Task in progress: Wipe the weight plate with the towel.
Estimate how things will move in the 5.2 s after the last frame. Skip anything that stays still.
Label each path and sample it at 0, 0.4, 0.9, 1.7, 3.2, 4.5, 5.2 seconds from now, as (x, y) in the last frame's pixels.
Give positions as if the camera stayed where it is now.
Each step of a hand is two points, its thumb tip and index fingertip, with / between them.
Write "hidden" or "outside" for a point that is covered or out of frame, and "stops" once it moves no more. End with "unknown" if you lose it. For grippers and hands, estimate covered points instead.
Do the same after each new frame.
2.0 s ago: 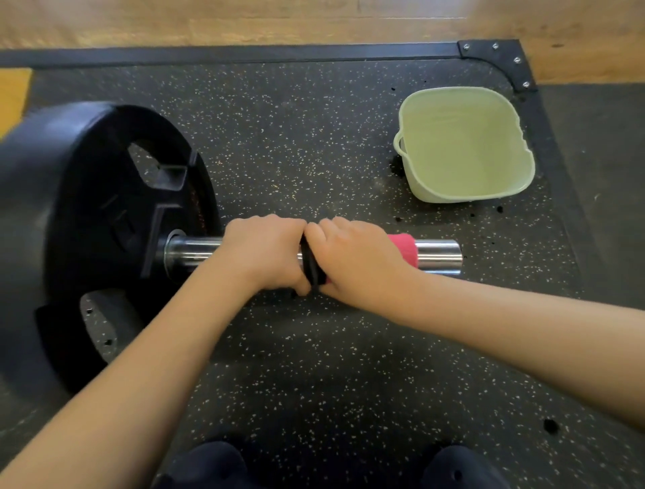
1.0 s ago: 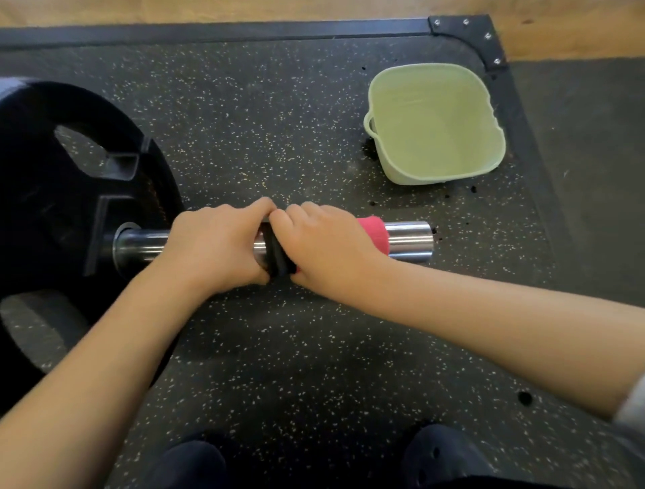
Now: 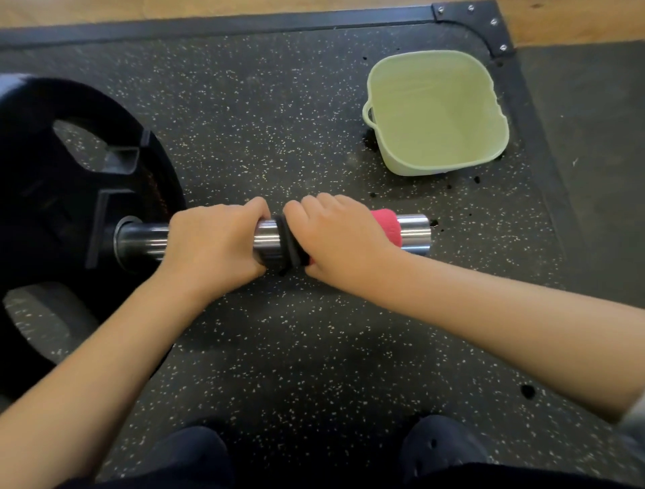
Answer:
pink towel with black trim: (368, 230) (394, 267) (315, 225) (239, 246) (243, 225) (248, 219) (248, 219)
left hand: (267, 244)/(261, 220) (234, 243)/(253, 224) (244, 273)/(221, 183) (231, 260)/(239, 223) (227, 232)/(235, 208) (244, 223)/(245, 196) (251, 233)/(247, 202)
right hand: (310, 255)/(299, 222) (343, 269)/(345, 231) (226, 238)/(207, 190) (297, 276)/(296, 227) (316, 232)/(294, 209) (310, 232)/(295, 203) (323, 230)/(290, 198)

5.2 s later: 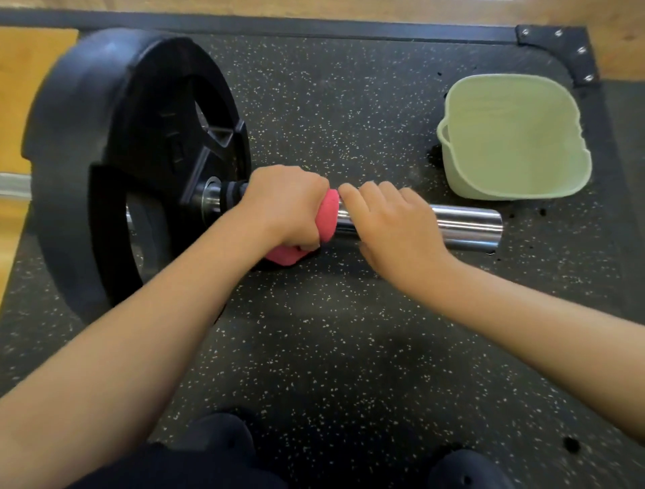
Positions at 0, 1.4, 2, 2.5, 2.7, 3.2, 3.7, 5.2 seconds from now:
pink towel with black trim: (314, 220) (317, 206) (328, 212) (322, 218) (327, 210) (308, 212) (308, 208) (364, 221)
left hand: (315, 235)/(317, 204) (317, 215)/(338, 196) (328, 220)/(338, 199) (323, 236)/(331, 199) (323, 214)/(327, 194) (298, 222)/(311, 192) (300, 200)/(308, 184) (394, 252)/(392, 188)
right hand: (385, 242)/(359, 206) (375, 254)/(374, 222) (385, 230)/(381, 204) (391, 234)/(371, 197) (389, 227)/(375, 200) (372, 238)/(357, 196) (377, 247)/(363, 220) (422, 240)/(415, 216)

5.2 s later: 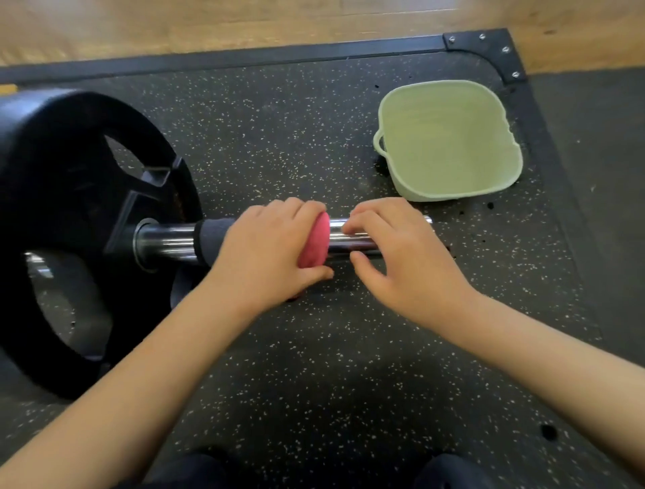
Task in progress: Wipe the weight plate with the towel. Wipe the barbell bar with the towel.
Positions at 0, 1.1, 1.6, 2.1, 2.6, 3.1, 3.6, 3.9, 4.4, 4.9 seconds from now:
pink towel with black trim: (302, 242) (244, 248) (243, 240) (221, 205) hidden hidden hidden hidden outside outside
left hand: (334, 269)/(326, 206) (210, 253)/(177, 243) (216, 258)/(222, 261) (215, 218)/(235, 207) unknown
right hand: (356, 255)/(348, 231) (269, 202)/(273, 212) (282, 206)/(256, 192) (257, 175)/(228, 150) unknown

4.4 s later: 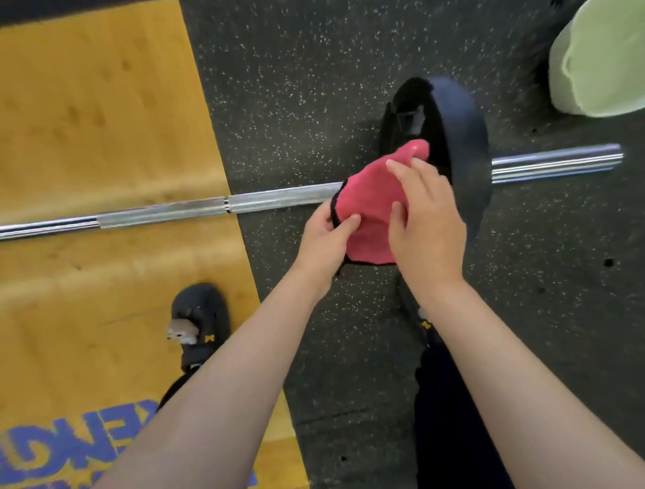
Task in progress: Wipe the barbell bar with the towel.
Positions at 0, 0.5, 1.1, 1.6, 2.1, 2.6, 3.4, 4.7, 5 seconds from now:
pink towel with black trim: (375, 206) (369, 190) (349, 188) (374, 168) (373, 170) (378, 168) (371, 182) (376, 225) (360, 245)
chrome barbell with black weight plate: (312, 195) (312, 195) (312, 195) (333, 199) (332, 198) (328, 199) (332, 199) (327, 243) (329, 259)
left hand: (357, 217)/(360, 198) (362, 214)/(357, 196) (328, 219)/(335, 201) (348, 204)/(347, 173) (345, 196)/(353, 165) (335, 201)/(344, 172) (329, 197)/(342, 183) (339, 242)/(346, 221) (340, 264)/(346, 249)
right hand: (400, 202)/(392, 161) (388, 226)/(394, 179) (365, 180)/(360, 159) (367, 190)/(368, 165) (367, 186)/(366, 167) (374, 206)/(370, 173) (378, 194)/(371, 163) (384, 266)/(378, 227) (367, 244)/(370, 228)

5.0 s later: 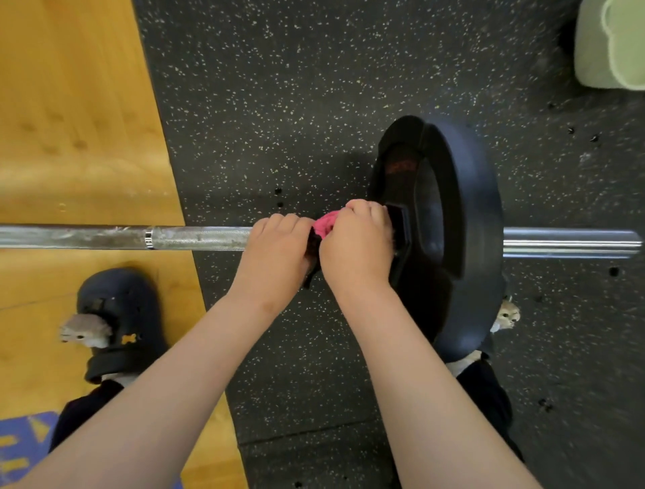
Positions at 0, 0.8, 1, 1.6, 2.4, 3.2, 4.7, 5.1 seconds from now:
pink towel with black trim: (331, 224) (352, 189) (351, 173) (344, 122) (353, 84) (354, 5) (337, 51) (354, 117)
chrome barbell with black weight plate: (284, 239) (281, 213) (282, 191) (280, 144) (274, 113) (263, 21) (269, 74) (275, 123)
left hand: (301, 248)/(311, 228) (300, 208)/(316, 203) (296, 205)/(305, 176) (297, 174)/(301, 136) (276, 143)/(290, 113) (273, 23)/outside (299, 98)/(300, 37) (292, 143)/(314, 94)
right hand: (339, 223)/(345, 204) (356, 252)/(350, 199) (355, 210)/(349, 166) (353, 136)/(355, 95) (361, 148)/(353, 79) (345, 111)/(347, 26) (358, 76)/(345, 22) (341, 187)/(357, 117)

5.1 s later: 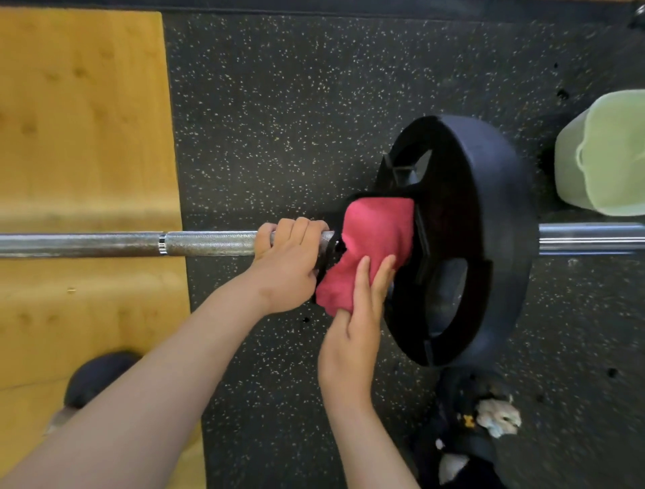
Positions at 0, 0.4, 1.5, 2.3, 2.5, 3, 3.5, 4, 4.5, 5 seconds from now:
pink towel with black trim: (367, 247) (367, 275) (355, 274) (360, 293) (362, 313) (238, 348) outside outside outside outside
chrome barbell with black weight plate: (292, 243) (292, 251) (290, 243) (282, 224) stops
left hand: (307, 261)/(330, 217) (321, 260)/(331, 229) (302, 268)/(333, 228) (322, 290)/(346, 255) (309, 307)/(325, 274) (257, 383)/(267, 321) outside outside outside outside
right hand: (351, 307)/(369, 250) (372, 284)/(351, 258) (358, 280)/(350, 256) (371, 284)/(356, 267) (360, 302)/(353, 279) (230, 356)/(206, 333) outside outside outside outside

